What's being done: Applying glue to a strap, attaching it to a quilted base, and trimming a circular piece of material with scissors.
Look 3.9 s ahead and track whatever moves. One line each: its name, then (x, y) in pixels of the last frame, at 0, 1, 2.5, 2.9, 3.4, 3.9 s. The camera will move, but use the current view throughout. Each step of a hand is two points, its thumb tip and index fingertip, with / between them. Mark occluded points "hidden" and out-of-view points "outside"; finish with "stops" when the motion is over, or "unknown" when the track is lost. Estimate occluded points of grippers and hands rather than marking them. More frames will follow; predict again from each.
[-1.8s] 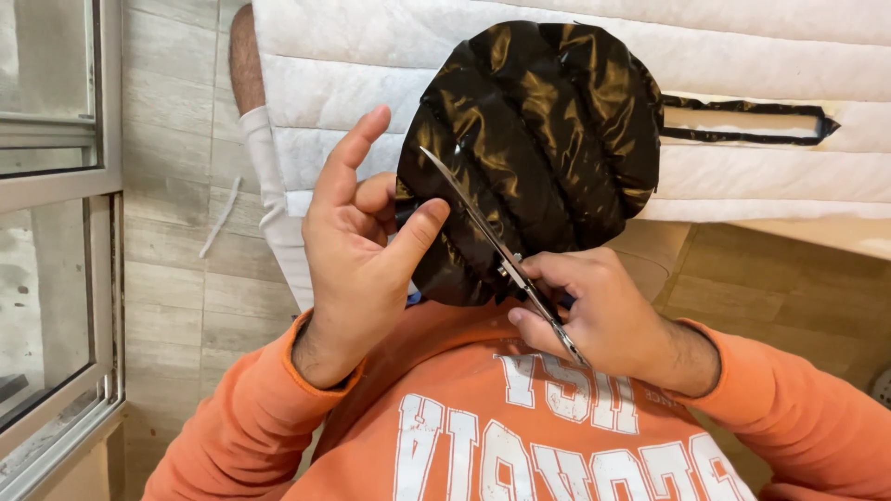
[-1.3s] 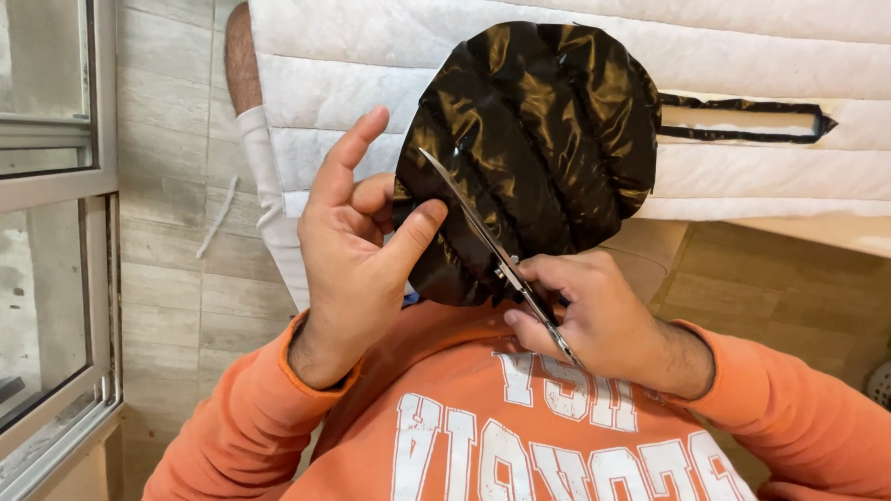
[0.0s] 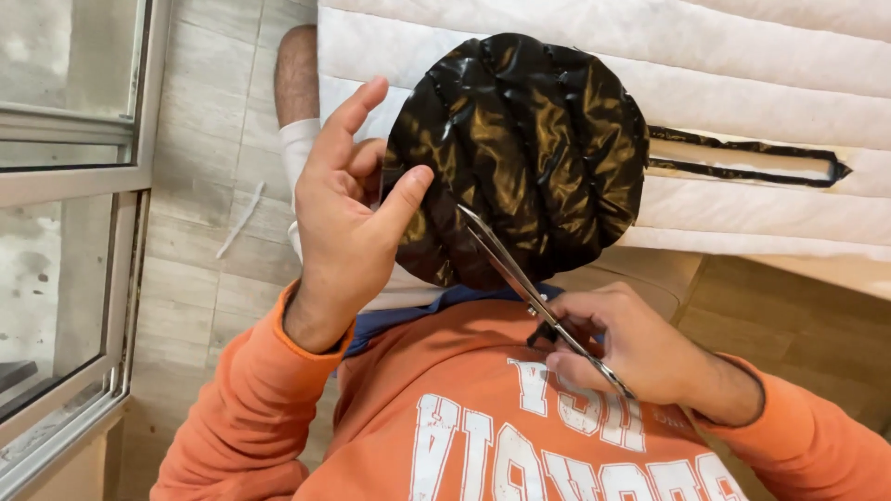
round black quilted fabric piece: (515, 160) (510, 136) (477, 146) (472, 149) (468, 151) (485, 153)
large metal scissors: (537, 301) (473, 235) (502, 238) (503, 240) (499, 249) (497, 274)
left hand: (424, 166)/(381, 83) (417, 159)/(332, 66) (415, 168)/(296, 27) (416, 168)/(283, 22) (412, 167)/(286, 28) (400, 143)/(348, 46)
right hand: (546, 353)/(541, 342) (466, 289)/(473, 276) (509, 292)/(513, 256) (511, 292)/(516, 258) (502, 306)/(511, 263) (501, 327)/(510, 321)

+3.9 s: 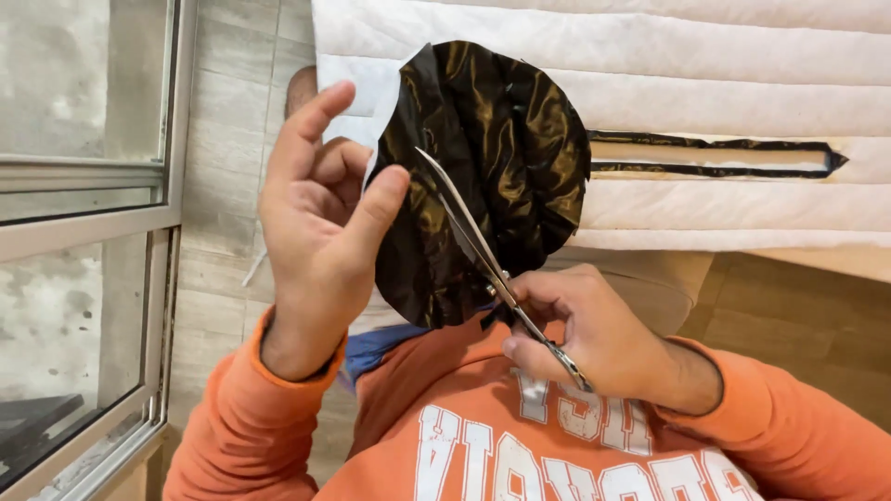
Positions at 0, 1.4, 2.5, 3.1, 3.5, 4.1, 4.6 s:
round black quilted fabric piece: (476, 174) (455, 163) (452, 166) (457, 156) (491, 129) (606, 167) (576, 168)
large metal scissors: (501, 285) (479, 285) (473, 282) (486, 276) (551, 286) (561, 270) (554, 264)
left hand: (398, 172)/(347, 90) (391, 226)/(330, 172) (389, 227)/(313, 171) (418, 258)/(331, 174) (457, 171)/(310, 8) (546, 205)/outside (532, 214)/outside
right hand: (508, 336)/(516, 330) (490, 336)/(479, 318) (479, 329)/(480, 312) (486, 327)/(481, 309) (538, 350)/(539, 328) (569, 342)/(592, 314) (561, 330)/(583, 300)

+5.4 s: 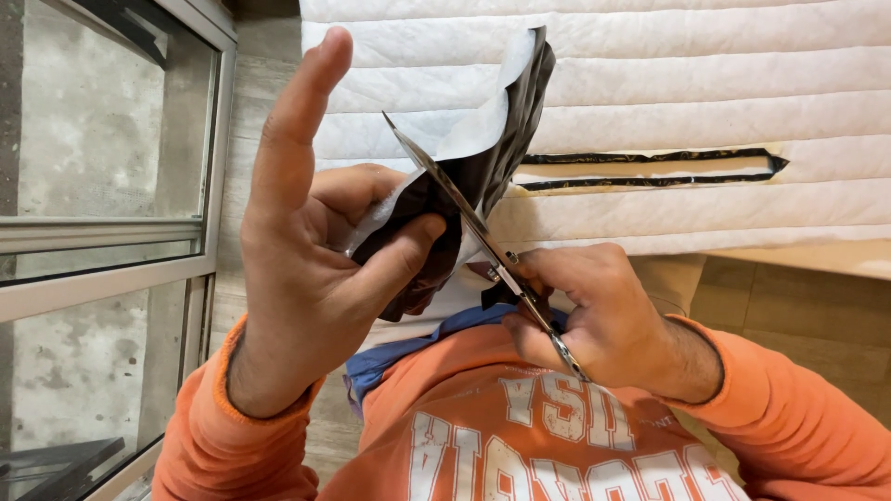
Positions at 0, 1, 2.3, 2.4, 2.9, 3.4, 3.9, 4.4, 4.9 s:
round black quilted fabric piece: (462, 178) (451, 129) (325, 128) (319, 147) (402, 204) (400, 200) (410, 195) (437, 176) (434, 179)
large metal scissors: (501, 266) (675, 284) (604, 295) (595, 315) (521, 296) (506, 273) (495, 233) (520, 212) (535, 206)
left hand: (432, 213)/(333, 41) (423, 73)/outside (260, 93)/(221, 55) (267, 101)/(236, 40) (410, 151)/(433, 107) (406, 150)/(429, 106) (365, 162)/(389, 36) (390, 207)/(310, 114) (373, 295)/(320, 163)
right hand: (517, 318)/(528, 302) (648, 336)/(640, 328) (585, 330)/(578, 317) (578, 344)/(575, 334) (528, 349)/(526, 341) (508, 319)/(511, 314) (489, 281)/(498, 274) (502, 267)/(509, 258) (510, 261)/(512, 257)

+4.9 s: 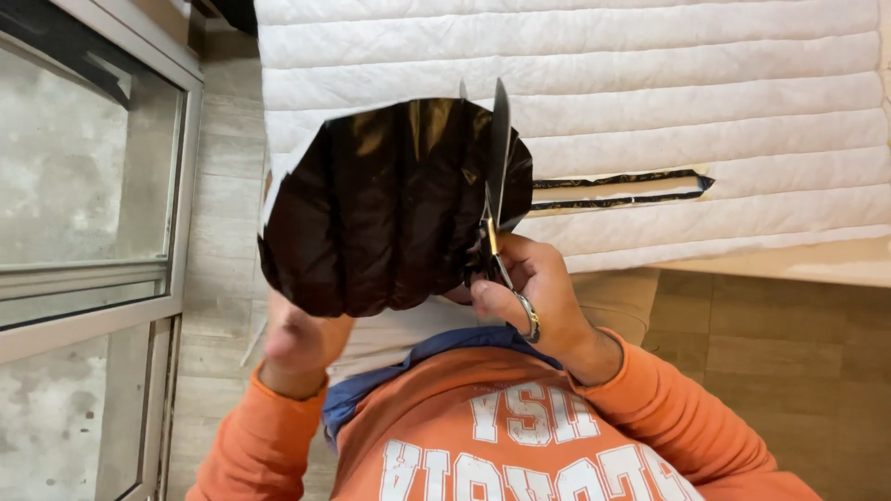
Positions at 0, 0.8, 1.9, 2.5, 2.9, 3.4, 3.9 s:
round black quilted fabric piece: (394, 206) (395, 203) (391, 206) (378, 213) (368, 216) (362, 218) (358, 221)
large metal scissors: (491, 227) (493, 227) (491, 233) (496, 245) (489, 251) stops
left hand: (339, 320)/(283, 196) (404, 300)/(370, 254) (404, 286)/(387, 264) (388, 295)/(371, 265) (379, 294)/(363, 264) (380, 294)/(363, 257) (374, 302)/(344, 251)
right hand: (472, 280)/(474, 276) (475, 266)/(483, 265) (473, 281)/(480, 271) (493, 292)/(501, 278) (491, 298)/(497, 283) (487, 297)/(493, 283) (487, 300)/(499, 290)

